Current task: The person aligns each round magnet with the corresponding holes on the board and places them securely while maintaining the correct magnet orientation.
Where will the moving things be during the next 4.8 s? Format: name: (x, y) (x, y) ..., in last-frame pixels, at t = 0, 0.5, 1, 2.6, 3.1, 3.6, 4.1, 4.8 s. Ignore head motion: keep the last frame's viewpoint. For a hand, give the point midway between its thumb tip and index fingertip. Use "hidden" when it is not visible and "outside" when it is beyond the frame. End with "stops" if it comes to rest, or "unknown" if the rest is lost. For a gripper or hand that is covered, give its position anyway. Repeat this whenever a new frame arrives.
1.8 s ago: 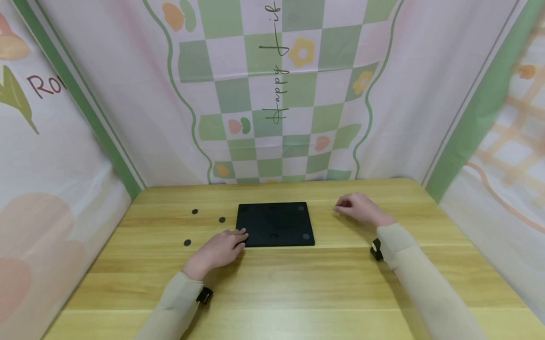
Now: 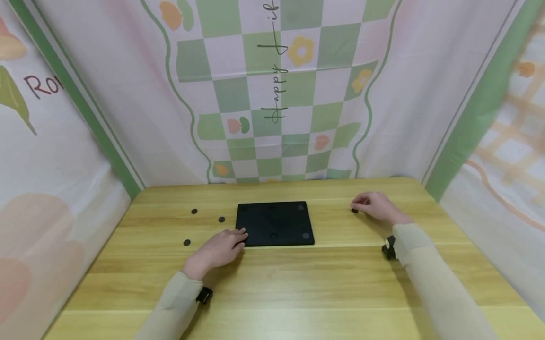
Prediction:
round black magnet: (354, 211) (354, 211) (354, 211) (354, 209) (354, 210) (354, 210) (353, 209) (343, 206)

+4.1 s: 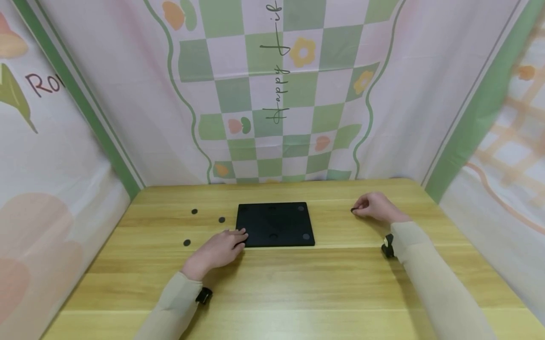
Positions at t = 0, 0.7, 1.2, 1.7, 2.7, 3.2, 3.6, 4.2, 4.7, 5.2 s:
round black magnet: (353, 210) (344, 207) (337, 207) (331, 207) (323, 206) (317, 206) (314, 206) (311, 205) (306, 207) (302, 207)
right hand: (365, 211) (355, 209) (349, 209) (343, 209) (335, 208) (329, 208) (326, 208) (322, 208) (316, 207) (312, 207)

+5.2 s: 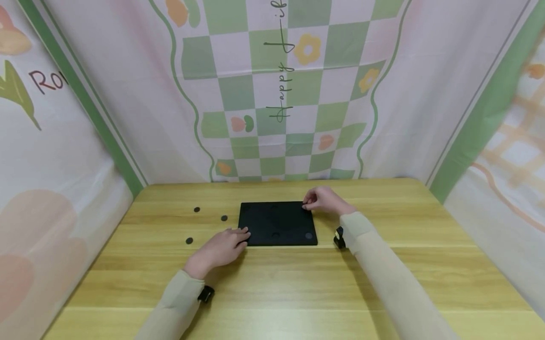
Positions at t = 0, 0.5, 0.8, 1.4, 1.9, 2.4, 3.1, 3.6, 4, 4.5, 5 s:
round black magnet: (305, 206) (301, 206) (298, 205) (292, 206) (287, 207) (283, 206) (279, 206) stops
right hand: (315, 206) (312, 206) (309, 205) (303, 206) (297, 207) (294, 206) (289, 206) stops

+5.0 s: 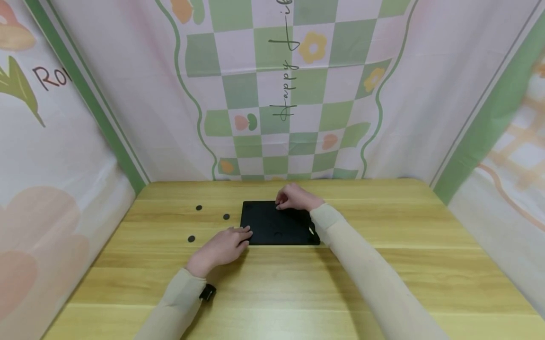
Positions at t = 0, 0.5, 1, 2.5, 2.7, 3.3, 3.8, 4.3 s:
right hand: (288, 207) (289, 205) (295, 204) (315, 221) (316, 225) (317, 233) (317, 236) (315, 238)

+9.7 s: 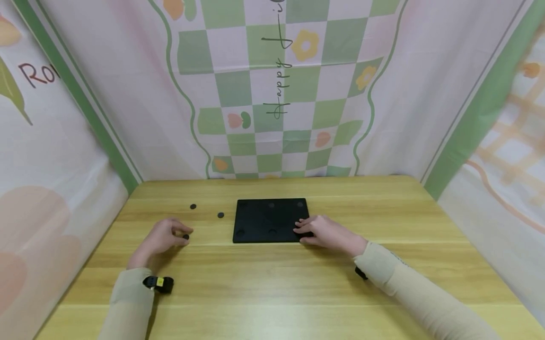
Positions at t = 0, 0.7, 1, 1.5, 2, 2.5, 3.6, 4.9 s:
round black magnet: (186, 237) (186, 237) (186, 236) (185, 237) (185, 237) (185, 236) (201, 230) (225, 228)
left hand: (202, 236) (200, 237) (199, 237) (198, 237) (198, 238) (198, 237) (213, 232) (238, 228)

